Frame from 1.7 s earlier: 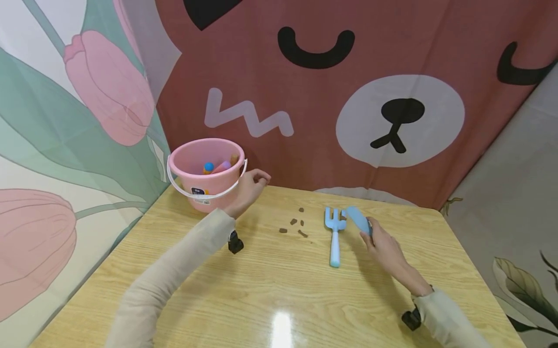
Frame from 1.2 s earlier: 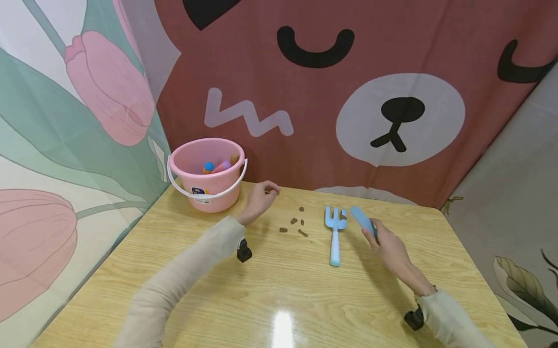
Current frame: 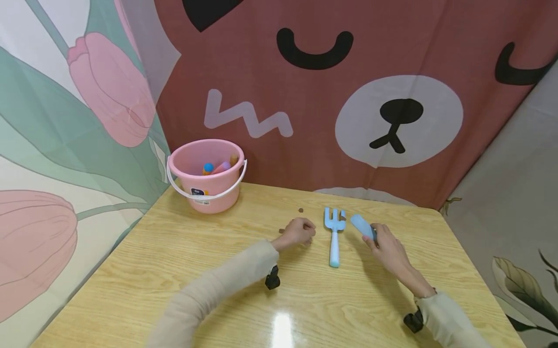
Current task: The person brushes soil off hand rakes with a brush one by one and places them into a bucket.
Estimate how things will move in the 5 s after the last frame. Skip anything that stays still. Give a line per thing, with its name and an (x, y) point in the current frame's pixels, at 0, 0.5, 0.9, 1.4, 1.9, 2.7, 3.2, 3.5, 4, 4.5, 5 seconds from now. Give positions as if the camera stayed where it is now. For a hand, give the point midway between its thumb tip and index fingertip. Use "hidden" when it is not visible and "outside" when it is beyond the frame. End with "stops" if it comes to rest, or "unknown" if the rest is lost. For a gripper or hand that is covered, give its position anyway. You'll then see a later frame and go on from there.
light blue toy hand rake: (335, 236) (335, 236) (335, 236) (335, 235) (334, 235) (327, 233) (322, 234) (319, 232) (313, 233) (309, 235) (307, 234)
blue cleaning brush: (364, 227) (363, 227) (362, 228) (363, 230) (363, 230) (358, 230) (357, 232) (354, 231) (348, 227) (332, 227) (331, 231)
left hand: (318, 230) (331, 242) (336, 247) (338, 249) (338, 248) (329, 242) (326, 244) (323, 245) (315, 246) (312, 245) (311, 245)
right hand: (371, 231) (369, 231) (367, 232) (368, 233) (368, 234) (364, 235) (362, 236) (360, 234) (352, 231) (338, 230) (338, 234)

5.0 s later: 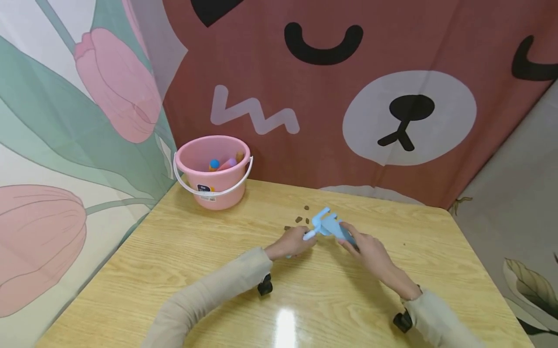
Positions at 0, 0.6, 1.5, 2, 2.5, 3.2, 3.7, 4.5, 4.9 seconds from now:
blue cleaning brush: (337, 230) (341, 226) (339, 228) (348, 225) (340, 227) (338, 229) (353, 223) (354, 227) (353, 228)
right hand: (345, 233) (346, 228) (345, 232) (352, 228) (346, 230) (344, 232) (356, 225) (358, 229) (357, 231)

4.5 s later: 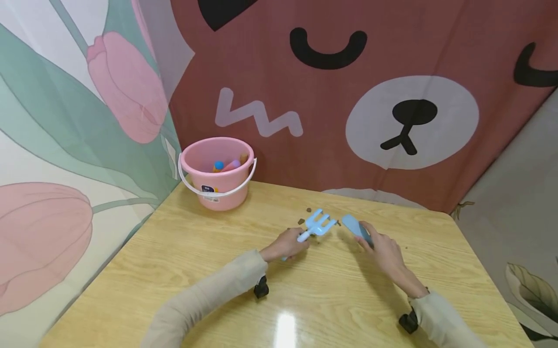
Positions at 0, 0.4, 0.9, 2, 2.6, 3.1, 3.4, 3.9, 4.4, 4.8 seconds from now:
blue cleaning brush: (357, 229) (355, 230) (354, 233) (353, 234) (349, 233) (338, 231) (336, 228) (326, 225) stops
right hand: (360, 231) (360, 233) (359, 236) (358, 237) (352, 236) (342, 233) (339, 230) (330, 228) stops

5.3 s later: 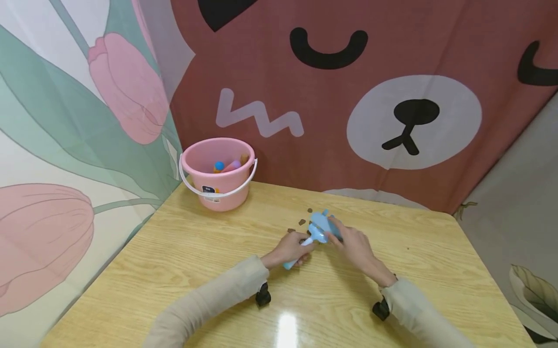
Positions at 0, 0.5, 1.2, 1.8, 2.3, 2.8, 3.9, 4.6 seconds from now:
light blue toy hand rake: (310, 240) (311, 241) (304, 234) (297, 227) (292, 220) (284, 207) (259, 178) (234, 160)
blue cleaning brush: (324, 224) (327, 222) (336, 224) (338, 231) stops
left hand: (315, 250) (315, 252) (310, 244) (304, 236) (298, 229) (289, 215) (266, 186) (244, 161)
right hand: (329, 227) (331, 225) (341, 228) (342, 232) (341, 235) stops

